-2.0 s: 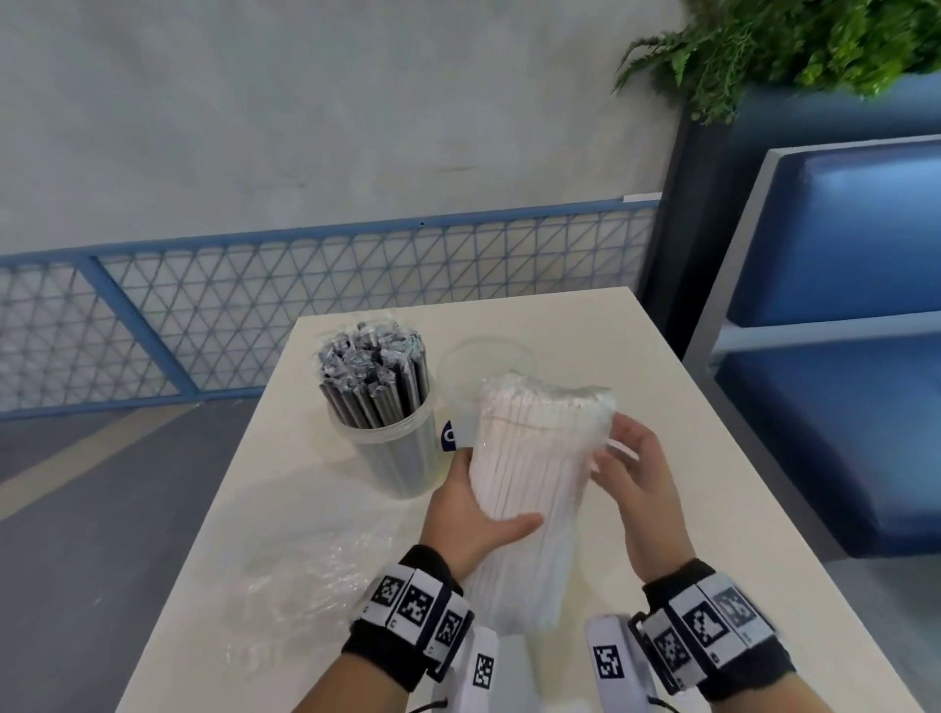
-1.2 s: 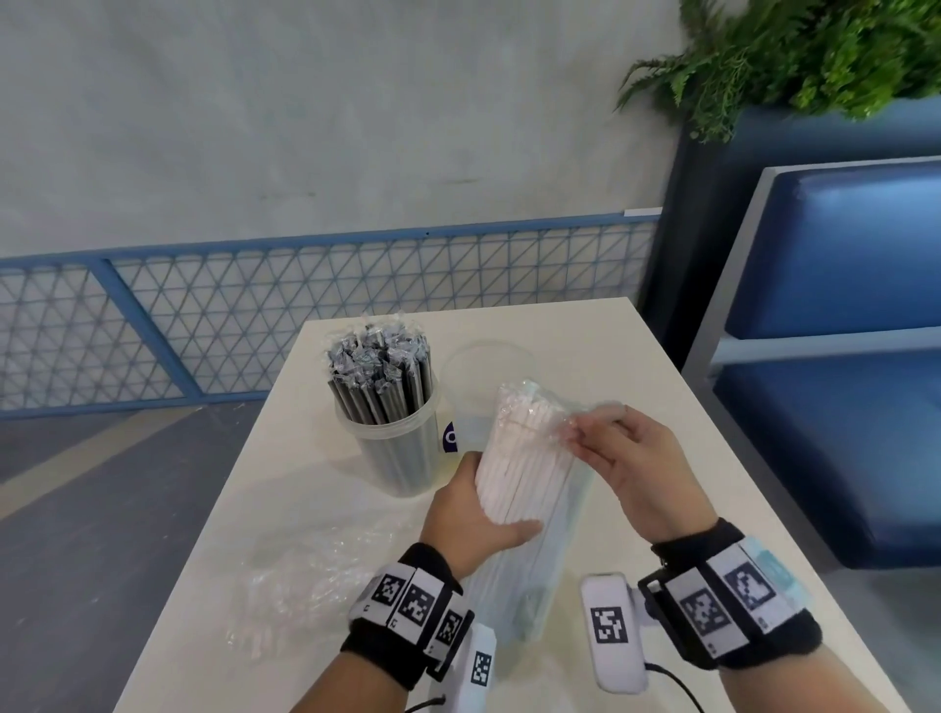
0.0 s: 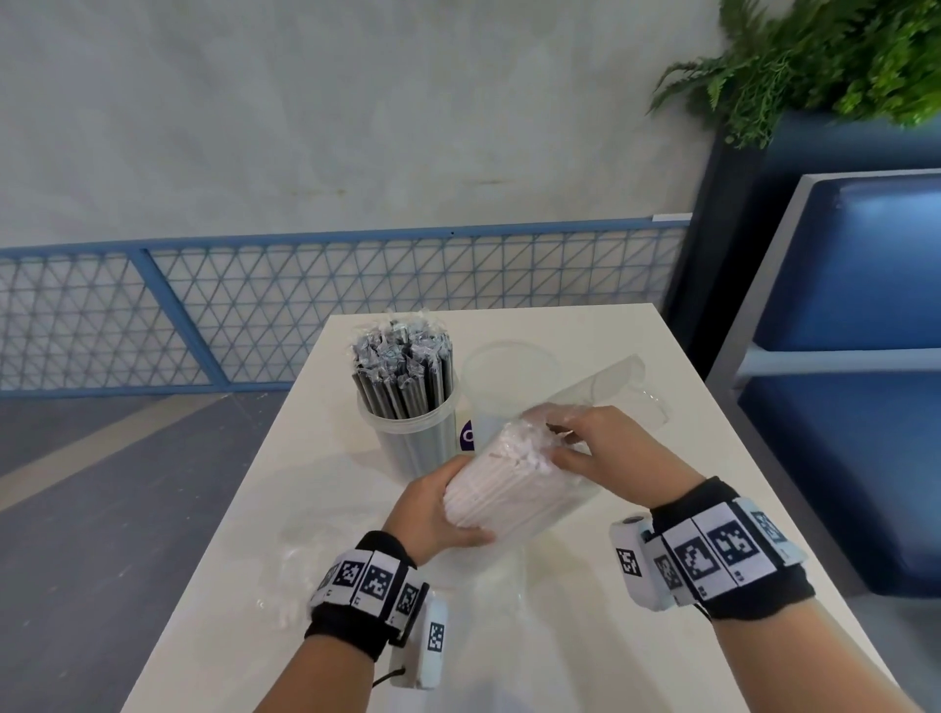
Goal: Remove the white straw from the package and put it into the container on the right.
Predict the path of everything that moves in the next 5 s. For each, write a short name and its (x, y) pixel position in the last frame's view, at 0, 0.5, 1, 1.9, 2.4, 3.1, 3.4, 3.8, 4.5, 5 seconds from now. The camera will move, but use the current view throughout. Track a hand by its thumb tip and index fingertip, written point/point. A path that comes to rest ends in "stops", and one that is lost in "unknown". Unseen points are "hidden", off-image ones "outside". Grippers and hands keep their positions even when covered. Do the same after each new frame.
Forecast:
clear plastic straw package: (522, 482) (512, 490) (487, 479) (454, 469) (446, 464) (449, 469) (442, 472) stops
bunch of white wrapped straws: hidden hidden (498, 417) (467, 400) (447, 351) (514, 284) (562, 277) (636, 273) (536, 329) (536, 377)
left hand: (497, 538)/(489, 465) (492, 543)/(491, 476) (464, 533)/(453, 459) (458, 513)/(441, 451) (458, 502)/(434, 447) (451, 500)/(430, 455) (446, 496)/(422, 458) (440, 498)/(420, 458) stops
right hand: (540, 449)/(531, 435) (536, 457)/(509, 447) (529, 405)/(538, 413) (448, 392)/(459, 413) (430, 375)/(438, 369) (479, 306)/(480, 316) (529, 282)/(534, 279) (615, 268)/(622, 261) (513, 339)/(525, 337) (534, 397)/(564, 368)

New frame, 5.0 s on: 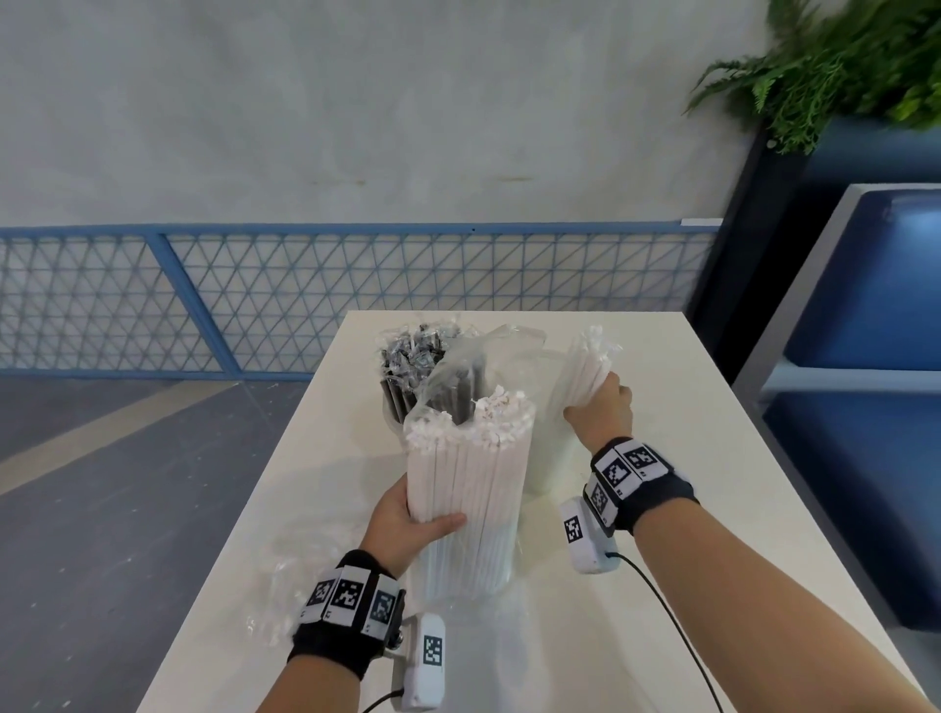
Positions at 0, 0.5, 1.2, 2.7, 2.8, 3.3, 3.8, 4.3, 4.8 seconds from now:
bunch of white wrapped straws: hidden hidden hidden (471, 406) (473, 397) (517, 357) (590, 320) (664, 330) (726, 290)
left hand: (465, 519)/(447, 473) (472, 528)/(457, 476) (483, 532)/(475, 483) (444, 452)/(460, 437) (442, 451)/(458, 435) (452, 453)/(461, 470) (448, 449)/(467, 437) (438, 443)/(445, 415) (422, 445)/(425, 422)
right hand: (568, 412)/(600, 382) (529, 402)/(510, 386) (452, 468)/(457, 459) (457, 365)/(460, 356) (458, 354)/(466, 345) (493, 334)/(505, 339) (534, 318)/(534, 327) (643, 305)/(644, 312) (690, 275)/(706, 280)

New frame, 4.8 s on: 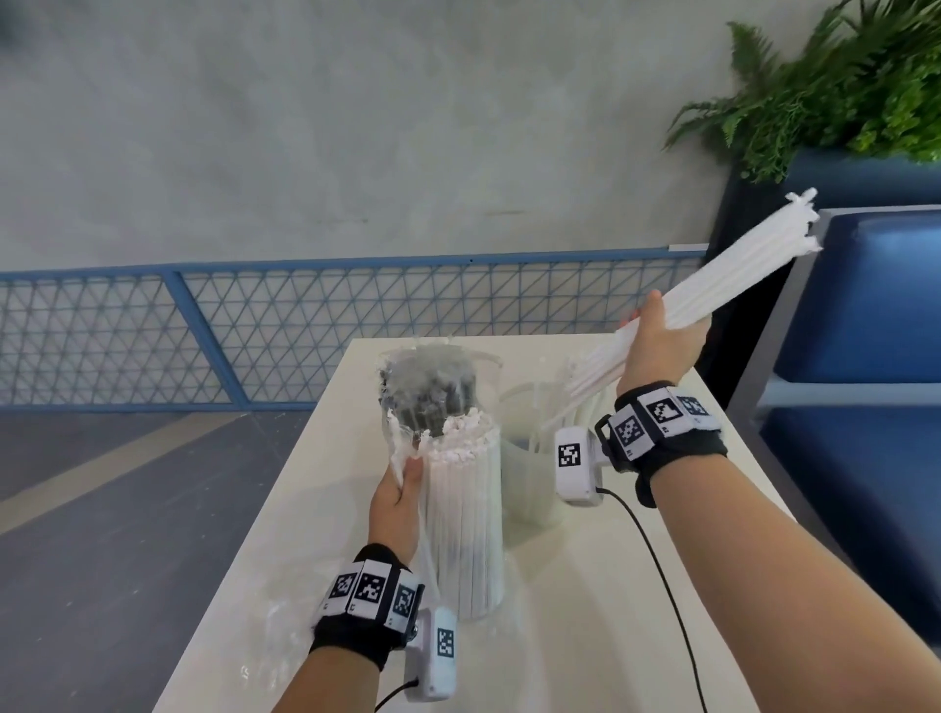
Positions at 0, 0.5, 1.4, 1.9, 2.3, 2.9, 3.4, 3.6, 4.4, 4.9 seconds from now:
bunch of white wrapped straws: (684, 306) (559, 399) hidden hidden hidden hidden hidden hidden hidden hidden
bunch of white wrapped straws: hidden hidden hidden hidden hidden hidden hidden hidden (503, 432) (526, 388)
left hand: (417, 454)/(419, 434) (421, 456)/(426, 435) (472, 502)/(432, 444) (479, 505)/(443, 448) (476, 512)/(442, 449) (481, 518)/(451, 450) (475, 511)/(445, 448) (477, 512)/(446, 444) (488, 517)/(460, 443) (483, 515)/(454, 437)
right hand: (651, 294)/(666, 298) (544, 366)/(566, 348) (475, 447)/(463, 456) (475, 469)/(451, 440) (471, 479)/(479, 424) (467, 491)/(469, 430) (460, 481)/(473, 443) (455, 481)/(473, 453) (465, 459)/(493, 407) (492, 373)/(530, 340)

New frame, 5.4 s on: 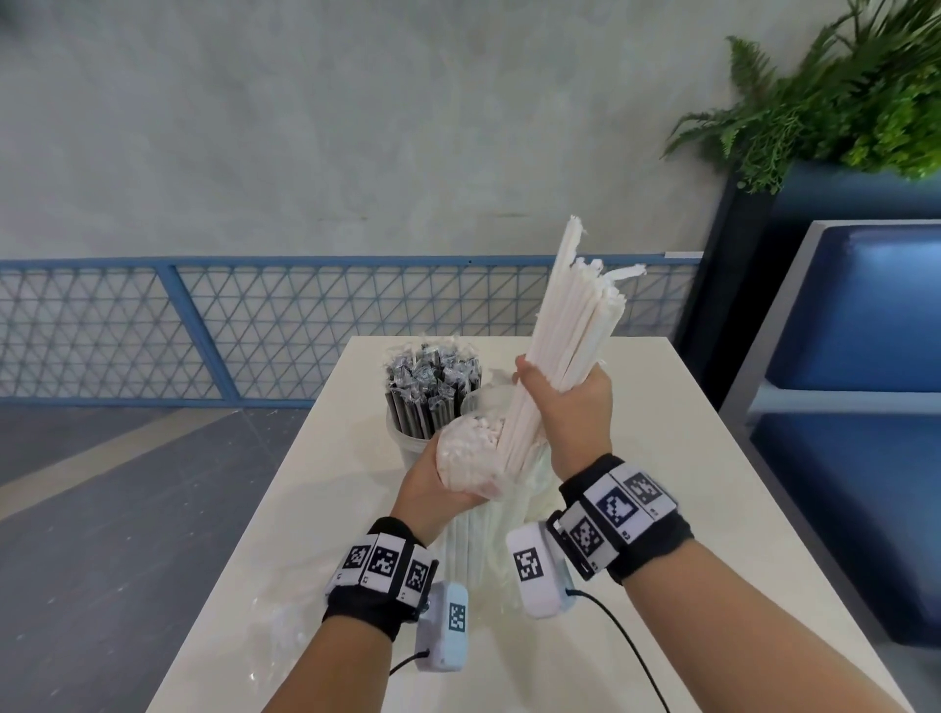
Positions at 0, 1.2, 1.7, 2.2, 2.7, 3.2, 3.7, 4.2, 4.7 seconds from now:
clear plastic straw package: (476, 492) (457, 490) (444, 492) (458, 491) (462, 489) stops
bunch of white wrapped straws: (560, 357) (628, 343) (678, 341) (609, 297) (565, 378) (558, 386) (561, 401) hidden hidden
left hand: (492, 503)/(471, 433) (471, 489)/(438, 432) (453, 487)/(421, 439) (469, 483)/(439, 433) stops
right hand: (520, 358)/(536, 351) (558, 352)/(573, 352) (619, 339)/(638, 343) (561, 327)/(582, 321) (541, 368)/(568, 345) (544, 358)/(568, 329) (531, 397)/(594, 343) (521, 404)/(568, 366) (528, 380)/(557, 337)

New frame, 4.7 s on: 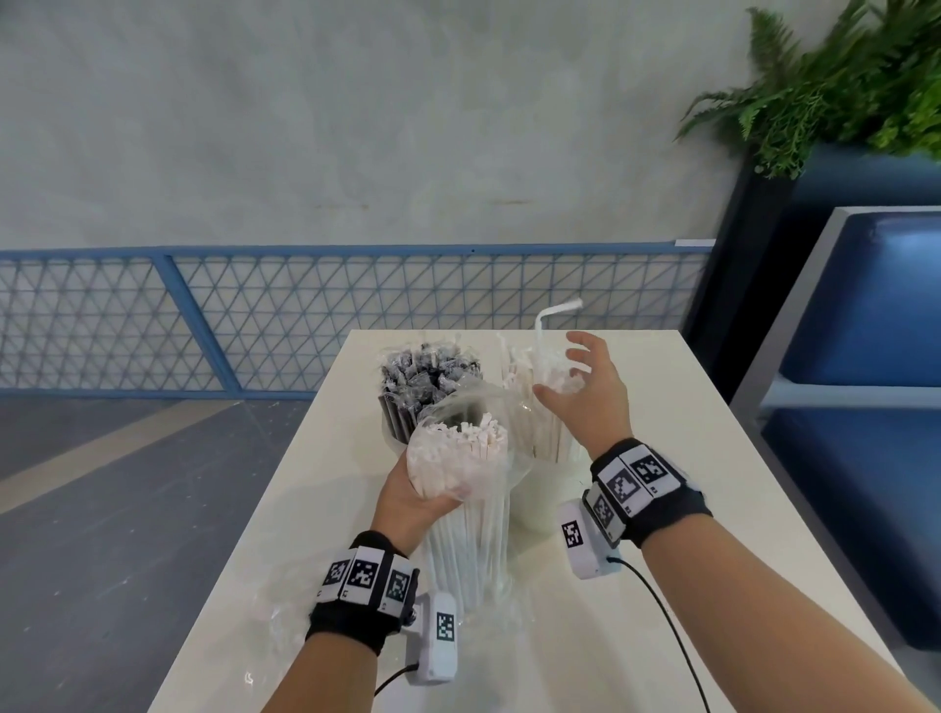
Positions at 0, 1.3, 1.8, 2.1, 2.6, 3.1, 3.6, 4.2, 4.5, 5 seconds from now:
clear plastic straw package: (468, 497) (465, 523) (469, 525) (469, 515) (471, 520) (472, 517) (457, 508) (460, 504) (464, 505) (465, 509)
bunch of white wrapped straws: hidden (495, 477) (517, 449) (514, 453) (553, 410) (570, 408) (625, 386) (583, 370) (552, 388) hidden
left hand: (472, 491)/(441, 443) (474, 520)/(464, 474) (487, 513)/(472, 477) (480, 503)/(467, 465) (479, 504)/(469, 467) (474, 494)/(460, 466) (459, 485)/(439, 461) (458, 493)/(450, 466) (460, 490)/(454, 462) (465, 495)/(454, 461)
right hand: (535, 385)/(566, 338) (457, 486)/(475, 451) (499, 407)/(513, 394) (488, 455)/(499, 410) (526, 389)/(527, 380) (568, 371)/(576, 367) (618, 353)/(625, 356) (564, 349)/(611, 305) (549, 355)/(544, 336) (533, 343)/(554, 312)

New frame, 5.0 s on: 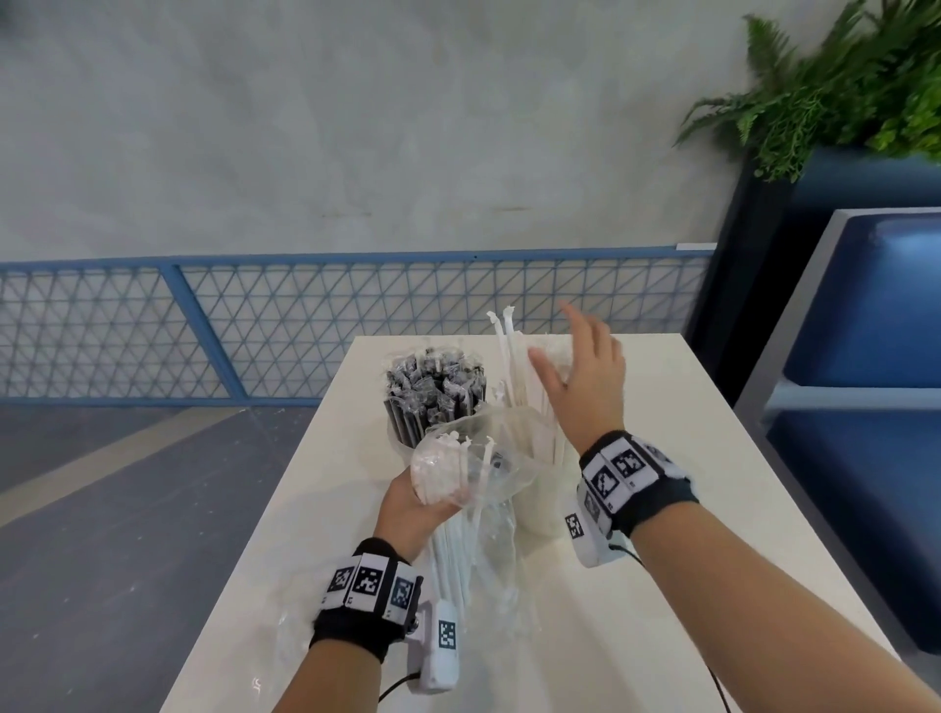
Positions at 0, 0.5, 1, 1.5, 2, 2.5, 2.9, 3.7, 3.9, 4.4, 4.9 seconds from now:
clear plastic straw package: (470, 512) (471, 516) (471, 531) (481, 534) (489, 520) (469, 500) (445, 481) (418, 495) (425, 510) (456, 559) (464, 586)
bunch of white wrapped straws: (448, 515) (451, 521) (471, 508) (511, 495) (543, 453) (574, 365) (566, 336) (554, 396) hidden hidden hidden
left hand: (471, 498)/(459, 464) (475, 504)/(457, 466) (500, 567)/(499, 499) (519, 548)/(495, 472) (512, 545)/(494, 488) (477, 517)/(470, 512) (451, 489)/(450, 492) (408, 488)/(425, 492) (381, 506)/(414, 506) (410, 534)/(297, 512) (347, 530)/(346, 560)
right hand: (536, 347)/(555, 316) (488, 471)/(480, 454) (459, 528)/(467, 499) (503, 499)/(500, 479) (553, 381)/(551, 390) (525, 360)/(534, 367) (528, 339)/(542, 332) (523, 435)/(555, 405) (550, 463)/(585, 420) (551, 572)/(549, 542) (577, 590)/(579, 550)

